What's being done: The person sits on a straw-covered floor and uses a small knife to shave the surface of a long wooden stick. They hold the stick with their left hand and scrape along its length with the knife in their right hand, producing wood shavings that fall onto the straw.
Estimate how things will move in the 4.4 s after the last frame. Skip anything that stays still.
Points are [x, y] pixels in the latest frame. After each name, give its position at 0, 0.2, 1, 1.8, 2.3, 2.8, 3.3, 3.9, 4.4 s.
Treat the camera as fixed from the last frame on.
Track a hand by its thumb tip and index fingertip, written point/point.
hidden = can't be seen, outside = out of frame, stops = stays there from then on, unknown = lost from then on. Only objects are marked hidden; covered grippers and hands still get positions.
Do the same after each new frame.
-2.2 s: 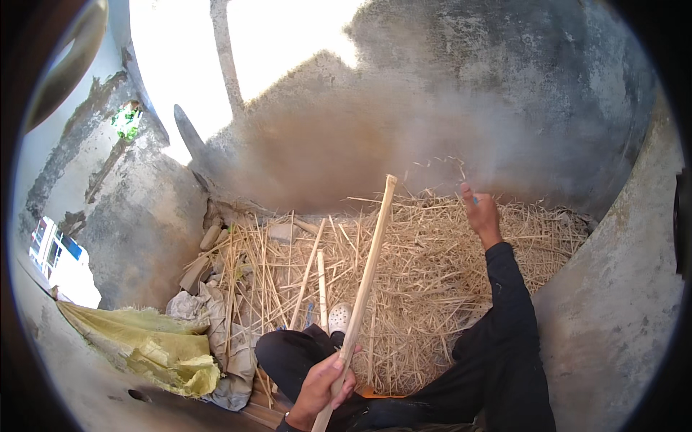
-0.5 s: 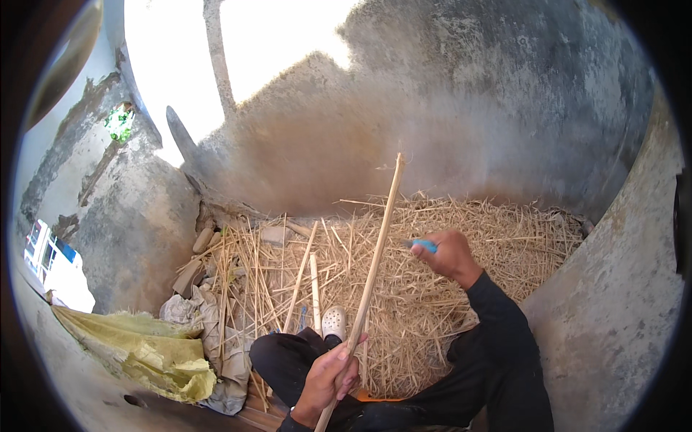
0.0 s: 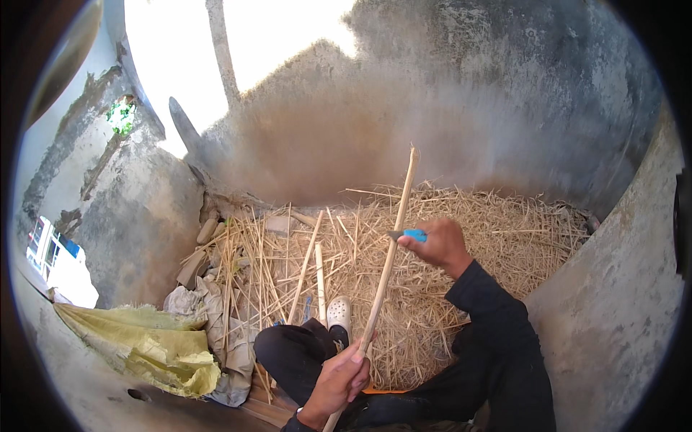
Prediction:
long flat wooden stick: [381, 292] [382, 288] [407, 286] [401, 285] [395, 282] [418, 299] [381, 287] stops
blue utility knife: [415, 235] [409, 252] [478, 203] [439, 219] [423, 236] [475, 189] [406, 286] [409, 264] [412, 243]
left hand: [359, 352]/[374, 334] [362, 351]/[374, 331] [373, 359]/[386, 336] [371, 369]/[374, 345] [370, 368]/[374, 344] [379, 392]/[385, 371] [351, 343]/[372, 334] [361, 350]/[376, 332] [358, 352]/[376, 336]
right hand: [397, 249]/[422, 249] [395, 255]/[422, 254] [461, 194]/[471, 218] [427, 223]/[447, 234] [409, 235]/[430, 241] [460, 181]/[471, 206] [395, 279]/[424, 275] [390, 284]/[426, 265] [396, 248]/[428, 245]

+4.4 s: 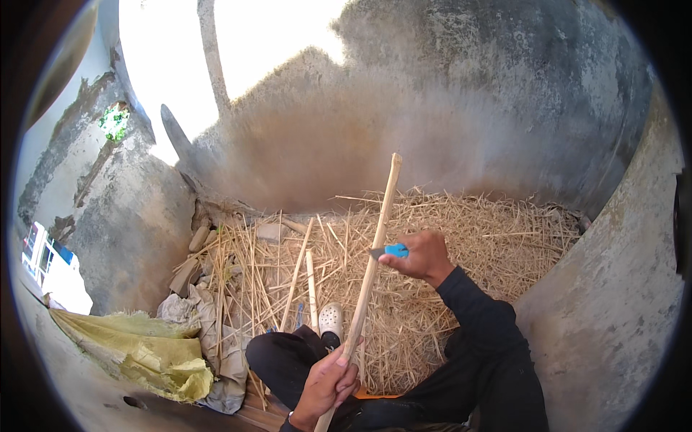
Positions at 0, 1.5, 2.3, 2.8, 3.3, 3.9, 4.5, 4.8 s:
long flat wooden stick: [364, 294] [373, 300] [430, 317] [373, 299] [374, 297] [397, 312] [360, 302] [364, 302]
blue utility knife: [397, 251] [409, 234] [481, 188] [415, 234] [399, 257] [472, 197] [379, 290] [384, 289]
left hand: [346, 360]/[363, 343] [350, 354]/[370, 343] [374, 399]/[393, 391] [349, 357]/[363, 340] [353, 362]/[362, 341] [366, 386]/[376, 366] [349, 376]/[346, 347] [351, 377]/[344, 347]
right hand: [381, 256]/[413, 252] [392, 238]/[414, 246] [467, 172]/[475, 194] [393, 249]/[420, 255] [386, 258]/[412, 259] [455, 184]/[467, 208] [369, 288]/[395, 279] [367, 294]/[387, 282]

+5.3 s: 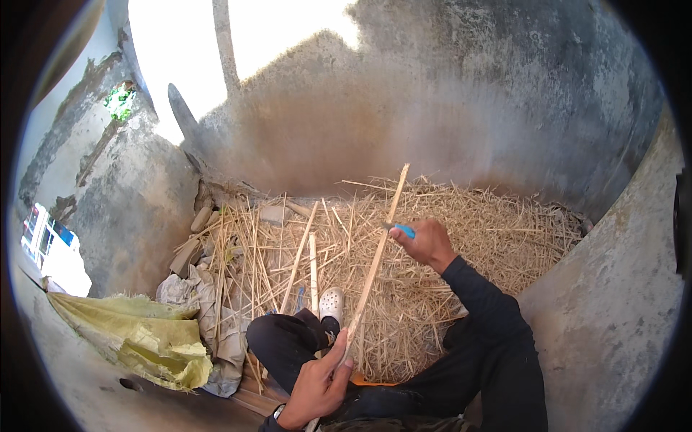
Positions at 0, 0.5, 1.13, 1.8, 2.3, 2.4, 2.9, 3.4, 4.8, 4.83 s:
long flat wooden stick: [364, 296] [367, 297] [357, 292] [389, 289] [381, 290] [395, 299] [389, 297] [385, 293] [403, 263] [399, 264]
blue utility knife: [404, 231] [397, 250] [476, 180] [426, 219] [414, 230] [446, 190] [438, 209] [414, 239] [436, 215] [431, 215]
left hand: [347, 366]/[341, 335] [352, 368]/[348, 340] [345, 362]/[349, 337] [374, 359]/[372, 329] [369, 362]/[366, 331] [373, 372]/[372, 342] [366, 365]/[365, 338] [364, 374]/[364, 345] outside outside
right hand: [384, 245]/[407, 253] [385, 249]/[410, 248] [462, 172]/[467, 189] [414, 224]/[429, 233] [406, 222]/[426, 232] [423, 195]/[439, 214] [414, 215]/[430, 231] [407, 228]/[423, 237] [418, 204]/[421, 219] [417, 204]/[420, 219]

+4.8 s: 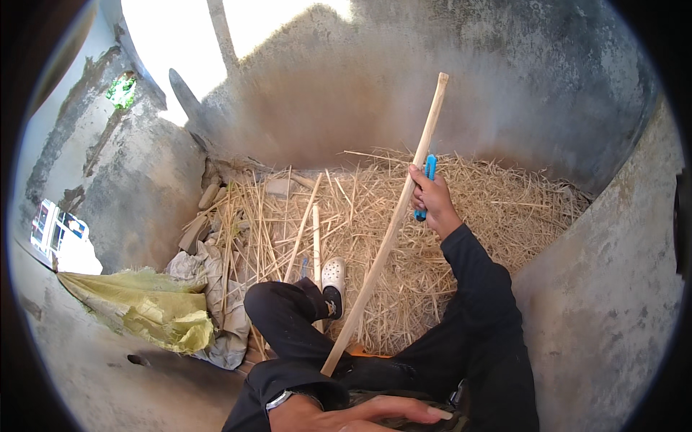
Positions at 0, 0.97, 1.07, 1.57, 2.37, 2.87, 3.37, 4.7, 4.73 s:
long flat wooden stick: [395, 228] [402, 226] [402, 223] [401, 221] [381, 208] [395, 211] [375, 209] stops
blue utility knife: [428, 179] [438, 178] [437, 175] [448, 166] [411, 200] [444, 167] [399, 206] [451, 175] [433, 179]
left hand: outside outside outside [360, 272]/[359, 248] [384, 216]/[395, 208] [388, 235]/[397, 231] [376, 232]/[380, 218] [374, 237]/[386, 237] [372, 234]/[384, 233]
right hand: [414, 167]/[417, 183] [423, 164]/[424, 179] [424, 163]/[424, 178] [437, 154]/[434, 169] [395, 201]/[423, 207] [425, 171]/[449, 186] [386, 205]/[416, 211] [426, 169]/[446, 190] [413, 176]/[436, 194]

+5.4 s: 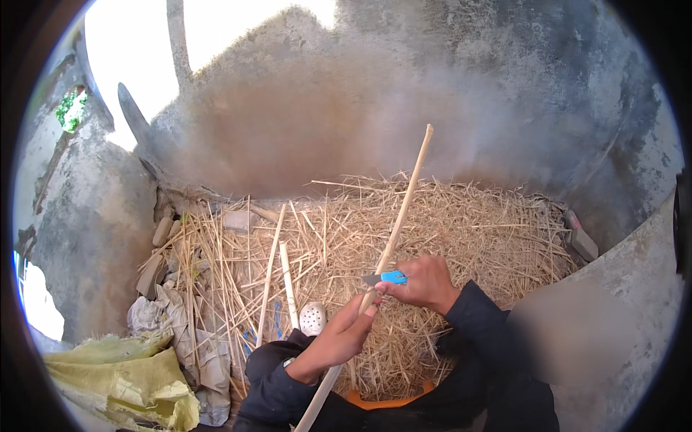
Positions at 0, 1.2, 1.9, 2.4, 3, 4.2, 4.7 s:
long flat wooden stick: [377, 276] [376, 274] [372, 274] [374, 278] [393, 272] [384, 264] [368, 274]
blue utility knife: [394, 278] [397, 278] [406, 257] [391, 283] [470, 208] [418, 237] [407, 232]
left hand: [374, 308]/[382, 301] [366, 299]/[382, 301] [363, 297]/[370, 310] [362, 304]/[369, 318] [375, 319]/[380, 334] [389, 280]/[387, 284] [375, 287]/[368, 286]
right hand: [378, 286]/[408, 277] [380, 286]/[412, 282] [388, 265]/[422, 265] [378, 278]/[408, 272] [459, 194]/[470, 223] [403, 241]/[423, 247] [389, 239]/[419, 236]

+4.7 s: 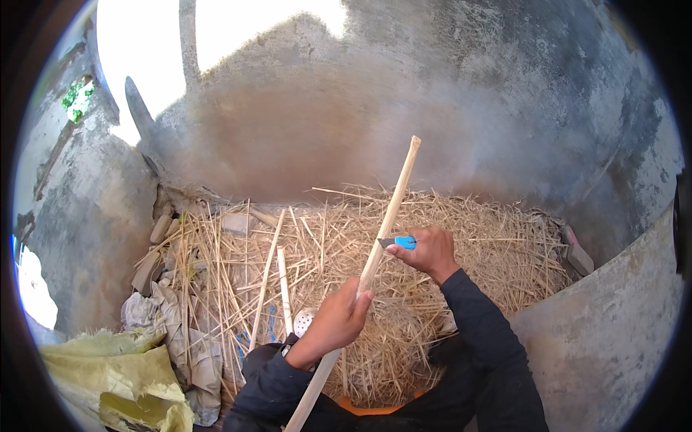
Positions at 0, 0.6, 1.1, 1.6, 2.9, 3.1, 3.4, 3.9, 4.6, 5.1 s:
long flat wooden stick: [364, 283] [377, 296] [370, 290] [369, 298] [387, 305] [383, 296] [381, 294] [393, 299] [411, 317] [383, 285]
blue utility knife: [404, 243] [426, 230] [397, 267] [408, 256] [448, 234] [426, 247] [427, 241] [444, 234] [491, 202] [415, 265]
left hand: [371, 296]/[364, 294] [373, 325]/[362, 321] [364, 321]/[358, 308] [366, 324]/[365, 297] [369, 343]/[369, 317] [373, 336]/[370, 310] [370, 337]/[366, 310] [375, 343]/[379, 320] [386, 359]/[393, 338] [370, 329]/[373, 307]
right hand: [386, 249]/[416, 247] [409, 230]/[434, 246] [386, 264]/[413, 268] [392, 261]/[421, 269] [432, 232]/[451, 252] [411, 250]/[432, 260] [412, 243]/[438, 247] [430, 233]/[449, 248] [482, 195]/[487, 216] [402, 266]/[430, 268]

